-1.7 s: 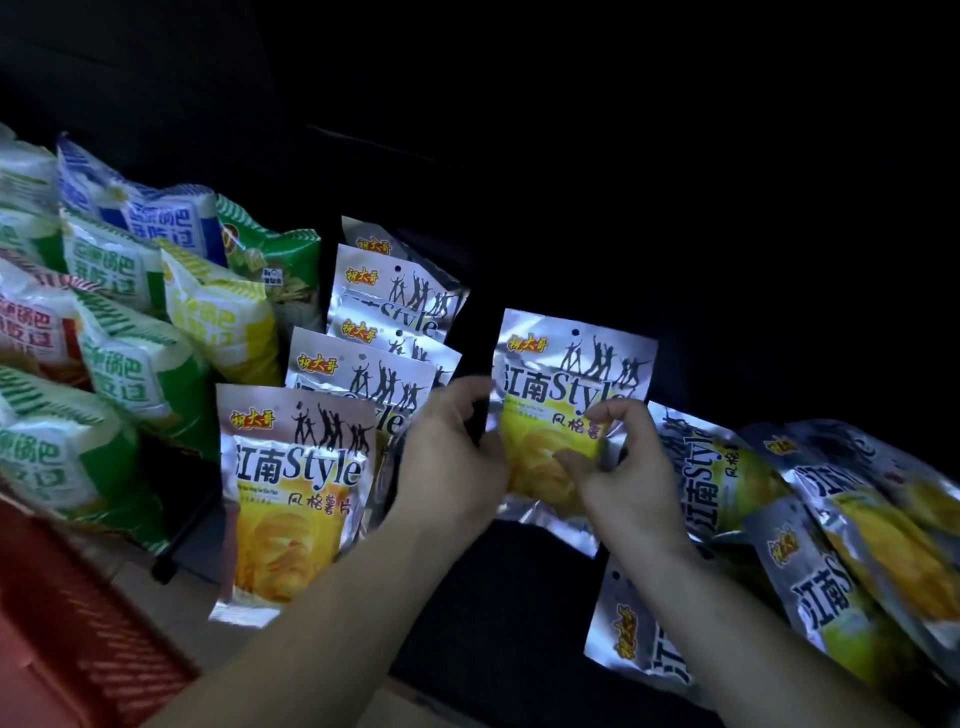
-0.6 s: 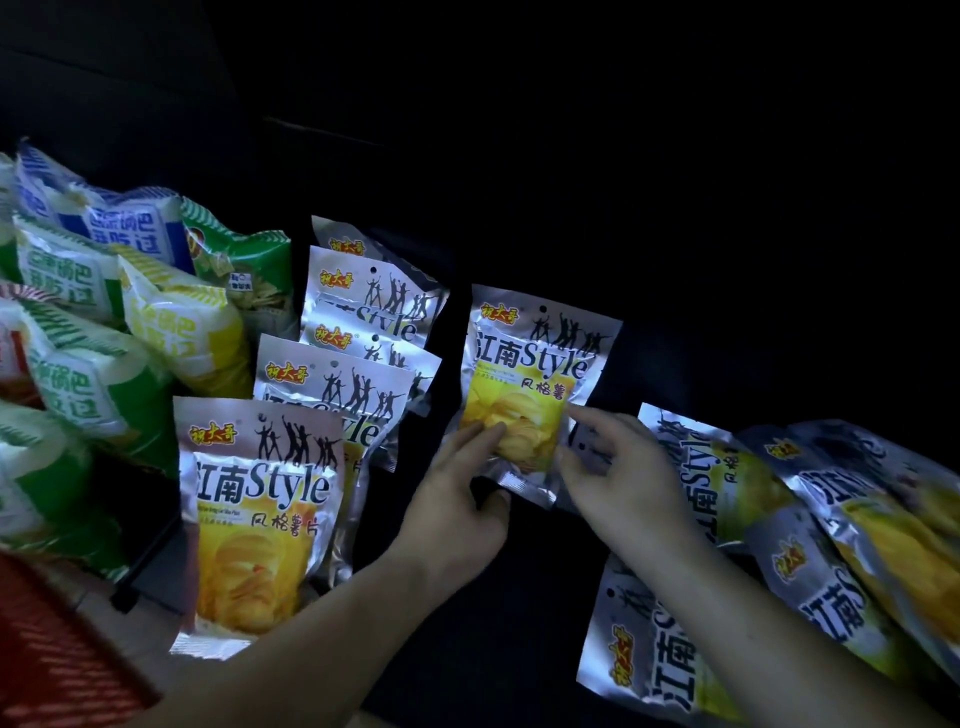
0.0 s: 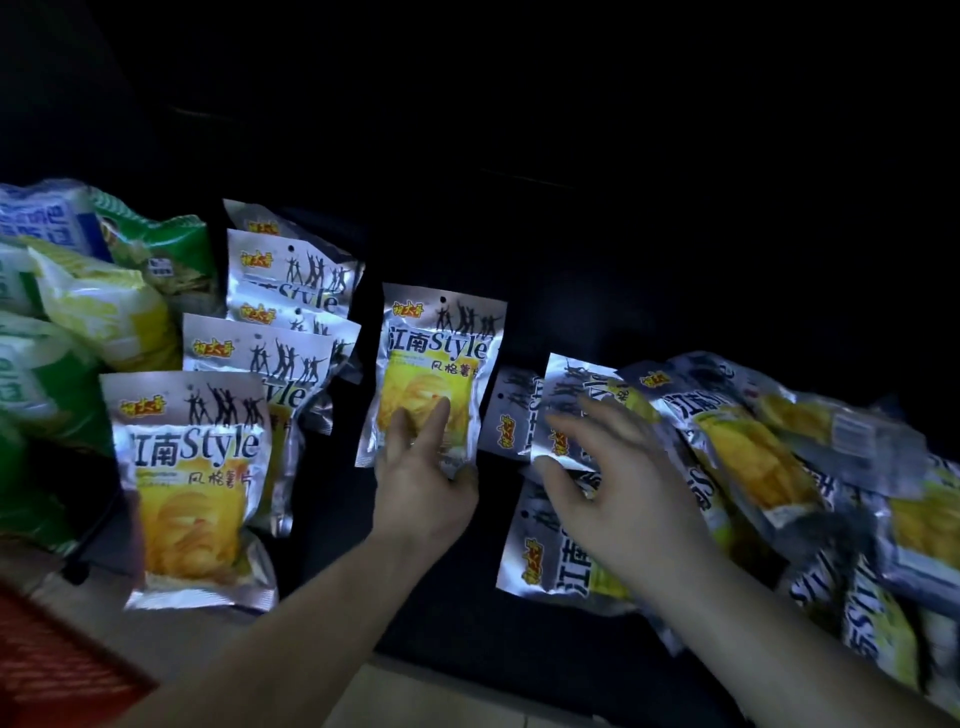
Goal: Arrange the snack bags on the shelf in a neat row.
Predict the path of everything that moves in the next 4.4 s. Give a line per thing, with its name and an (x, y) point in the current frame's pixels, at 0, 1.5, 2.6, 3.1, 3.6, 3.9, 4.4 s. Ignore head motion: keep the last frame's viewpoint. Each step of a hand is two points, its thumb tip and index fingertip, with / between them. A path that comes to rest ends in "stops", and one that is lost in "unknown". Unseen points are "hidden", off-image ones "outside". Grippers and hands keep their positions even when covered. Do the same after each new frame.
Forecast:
silver and yellow chip bag: (430, 381) (445, 290) stops
silver and yellow chip bag: (702, 503) (682, 502) (481, 458) (444, 430) (440, 418) (442, 384) (435, 390)
left hand: (471, 464)/(447, 399) (649, 533)/(640, 527) (420, 434)/(416, 408) (364, 445)/(355, 401) (436, 505)/(431, 429) (439, 462)/(433, 396) (422, 482)/(412, 419)
right hand: (539, 461)/(544, 415) (679, 504)/(688, 444) (496, 455)/(504, 425) (459, 449)/(462, 413) (454, 428)/(453, 388) (455, 422)/(449, 376) (480, 441)/(486, 400)

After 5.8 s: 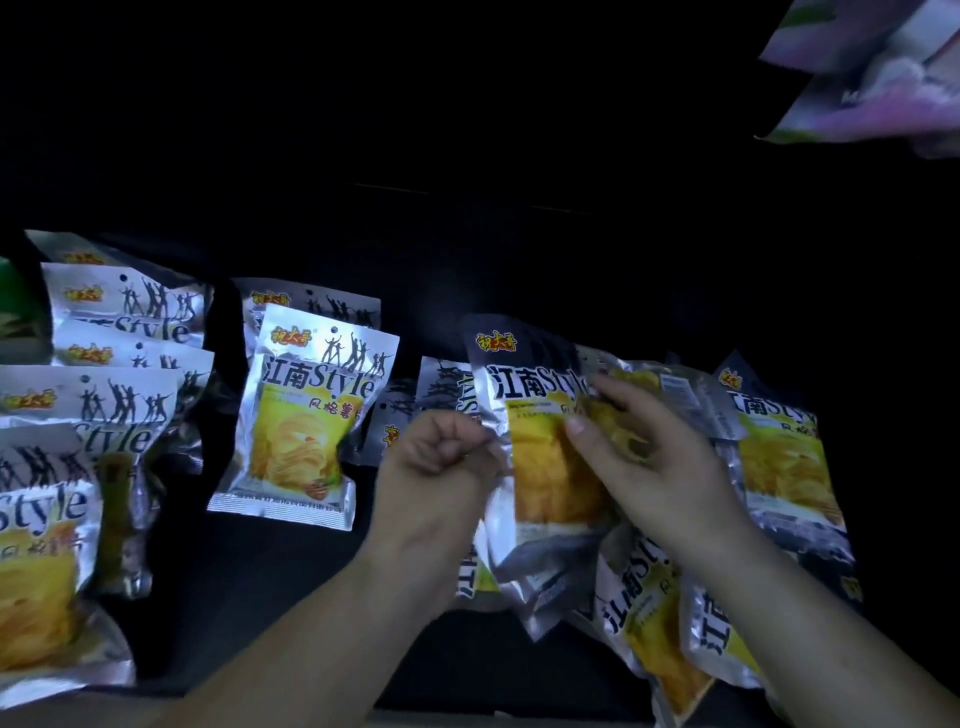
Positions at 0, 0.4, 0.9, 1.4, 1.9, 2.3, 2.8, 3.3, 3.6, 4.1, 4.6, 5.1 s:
silver and yellow chip bag: (543, 447) (387, 483) (300, 476) (299, 469) (296, 457) (301, 381) stops
silver and yellow chip bag: (648, 615) (648, 615) (648, 615) (648, 615) (648, 615) (648, 615) (666, 619) (642, 587) (544, 532) (372, 517) (305, 533) (299, 532)
left hand: (500, 457)/(489, 446) (317, 490)/(305, 490) (222, 491)/(232, 467) (310, 550)/(280, 468) (312, 540)/(280, 464) (381, 557)/(382, 506) (603, 570)/(595, 550) (599, 546)/(600, 562) (480, 461)/(482, 487) (301, 522)/(311, 541) (238, 556)/(237, 580) (220, 553)/(225, 557)
right hand: (574, 427)/(582, 375) (403, 462)/(419, 414) (316, 498)/(315, 443) (314, 487)/(310, 442) (338, 466)/(337, 421) (442, 468)/(442, 457) (643, 536)/(643, 510) (660, 563)/(663, 506) (570, 546)/(584, 489) (392, 519)/(413, 480) (327, 529)/(346, 500) (304, 580)/(324, 496)

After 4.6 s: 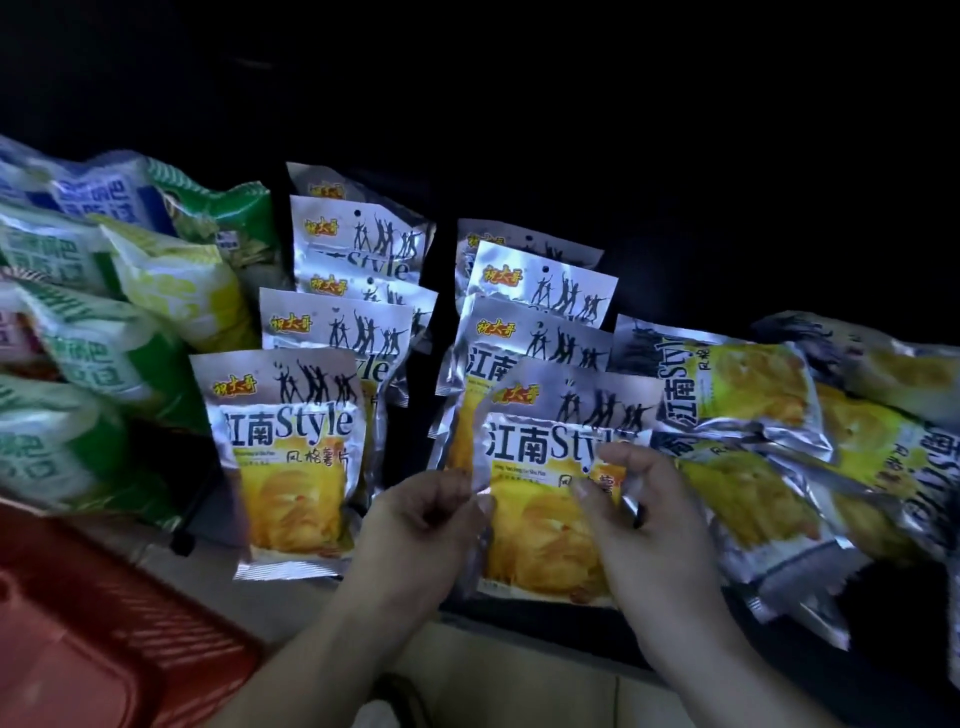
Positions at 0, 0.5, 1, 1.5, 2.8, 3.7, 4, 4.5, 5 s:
silver and yellow chip bag: (555, 483) (540, 479) (502, 464) (509, 462) (517, 443) (529, 370) stops
silver and yellow chip bag: (758, 510) (758, 510) (758, 510) (758, 510) (758, 510) (760, 563) (654, 524) (531, 481) (509, 493)
left hand: (484, 493)/(484, 515) (454, 485)/(463, 490) (490, 548)/(489, 453) (510, 570)/(512, 462) (548, 523)/(544, 470) (737, 588)/(678, 569) (617, 467)/(589, 503) (460, 443)/(456, 460) (493, 546)/(486, 474)
right hand: (574, 483)/(596, 458) (542, 525)/(567, 449) (500, 517)/(520, 411) (516, 487)/(531, 390) (604, 475)/(611, 427) (819, 539)/(821, 501) (685, 541)/(708, 481) (538, 527)/(567, 457) (507, 551)/(534, 488)

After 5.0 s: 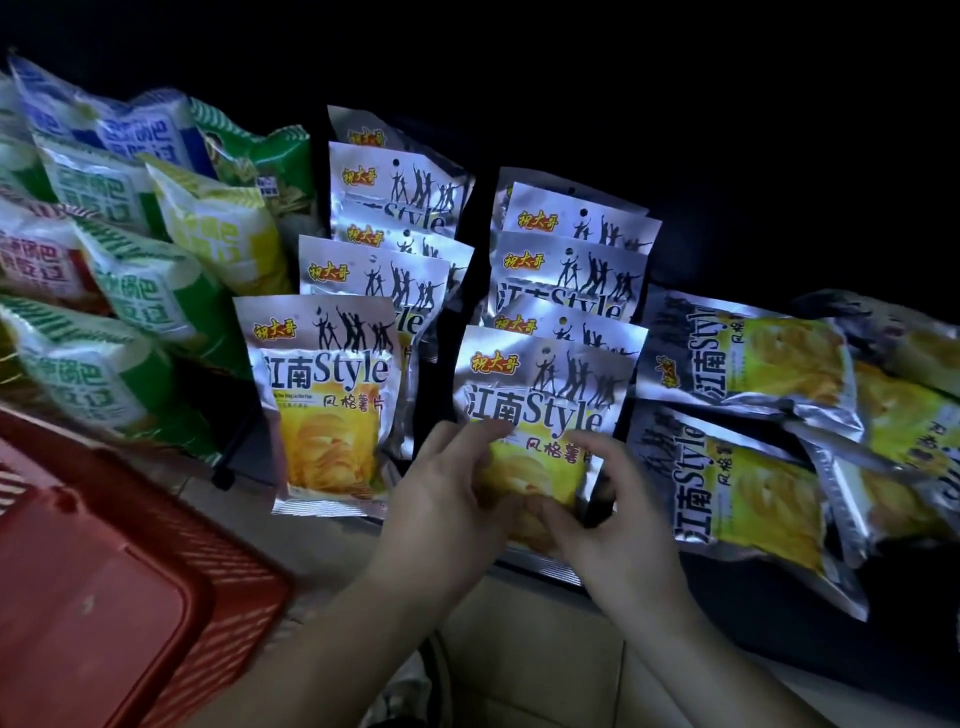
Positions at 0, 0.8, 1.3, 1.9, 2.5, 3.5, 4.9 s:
silver and yellow chip bag: hidden (633, 352) (633, 352) (633, 352) (633, 352) (771, 400) (785, 406)
silver and yellow chip bag: (750, 363) (750, 363) (764, 366) (903, 400) (907, 404) outside (880, 563)
silver and yellow chip bag: (742, 503) (821, 517) (742, 517) (867, 582) (729, 532) stops
silver and yellow chip bag: (900, 342) (900, 342) (900, 342) (900, 342) (900, 342) outside outside
silver and yellow chip bag: (907, 423) (907, 423) (937, 437) (946, 487) hidden hidden hidden
left hand: (520, 496)/(517, 427) (805, 472)/(794, 406) (806, 505)/(741, 384) (913, 607)/(932, 460) (786, 429)/(793, 416) (809, 493)/(804, 470) (728, 418)/(768, 369)
right hand: (533, 502)/(563, 443) (902, 454)/(897, 446) outside outside (893, 473)/(905, 423) (932, 390)/(935, 317) (829, 515)/(909, 411)

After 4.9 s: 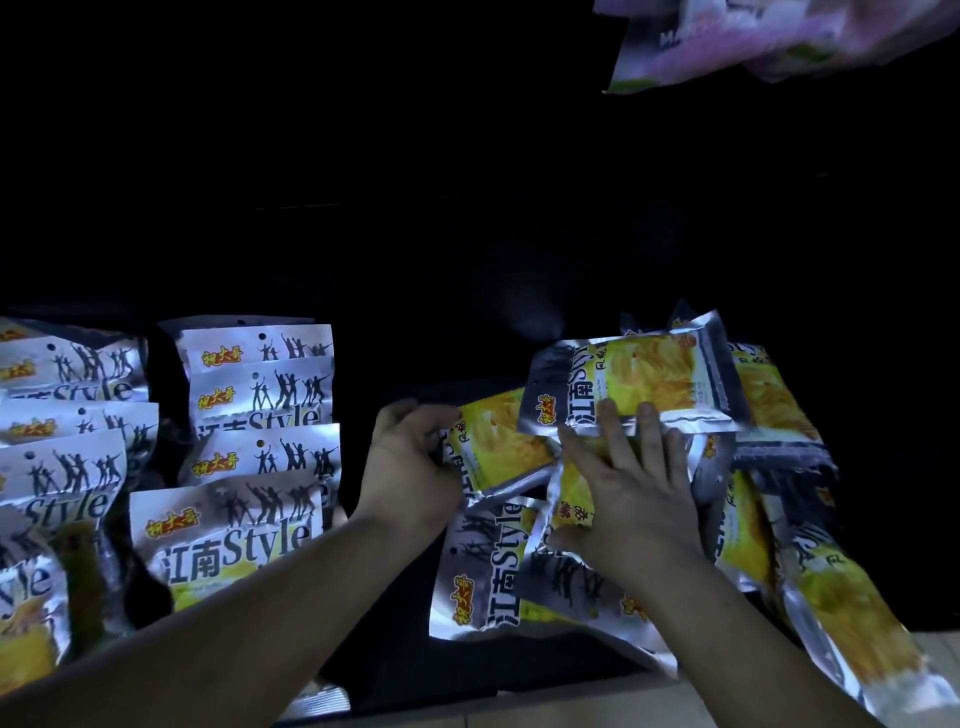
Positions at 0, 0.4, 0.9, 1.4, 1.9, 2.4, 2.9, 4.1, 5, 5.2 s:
silver and yellow chip bag: (495, 440) (448, 405) (439, 415) (433, 369) (467, 338) (505, 334) (481, 338) (431, 354) (426, 302) (426, 302)
silver and yellow chip bag: (597, 548) (578, 542) (564, 542) (564, 542) (564, 542) (564, 542) (564, 542) (564, 542) (575, 541) (585, 538)
left hand: (441, 473)/(457, 417) (423, 348)/(431, 261) (378, 330)/(385, 254) (435, 476)/(473, 423) (415, 426)/(422, 396) (436, 416)/(436, 383) (401, 395)/(410, 370) (417, 412)/(443, 368) (517, 522)/(504, 474) (562, 537)/(531, 490)
right hand: (546, 524)/(565, 413) (499, 470)/(531, 392) (447, 423)/(461, 386) (437, 362)/(456, 331) (481, 371)/(480, 338) (485, 407)/(533, 303) (479, 416)/(477, 325) (465, 413)/(436, 341) (571, 475)/(577, 432) (586, 514)/(593, 461)

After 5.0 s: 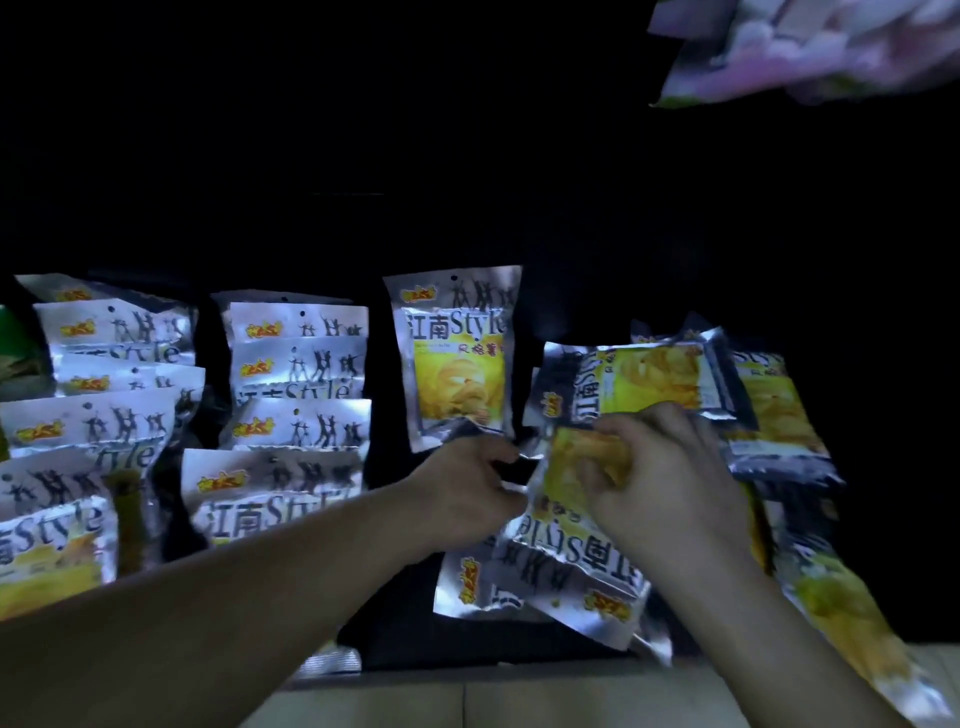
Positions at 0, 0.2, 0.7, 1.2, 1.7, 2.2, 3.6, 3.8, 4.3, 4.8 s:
silver and yellow chip bag: (582, 525) (589, 524) (533, 510) (514, 433) (442, 371) (461, 394) (468, 400) stops
silver and yellow chip bag: (492, 582) (492, 582) (492, 582) (492, 582) (492, 582) (492, 582) (519, 594) (519, 598) (470, 478) (469, 445)
left hand: (528, 502)/(517, 458) (570, 521)/(542, 476) (525, 469)/(531, 449) (481, 322)/(482, 272) (420, 464)/(459, 419) (444, 489)/(470, 431) (461, 543)/(457, 524) (446, 572)/(467, 542) (424, 383)/(444, 358) (452, 527)/(458, 465)
right hand: (583, 461)/(592, 421) (595, 498)/(604, 451) (596, 485)/(599, 444) (543, 458)/(576, 442) (466, 395)/(485, 380) (496, 420)/(491, 393) (502, 601)/(504, 550) (527, 562)/(514, 548) (498, 465)/(496, 450) (482, 476)/(490, 421)

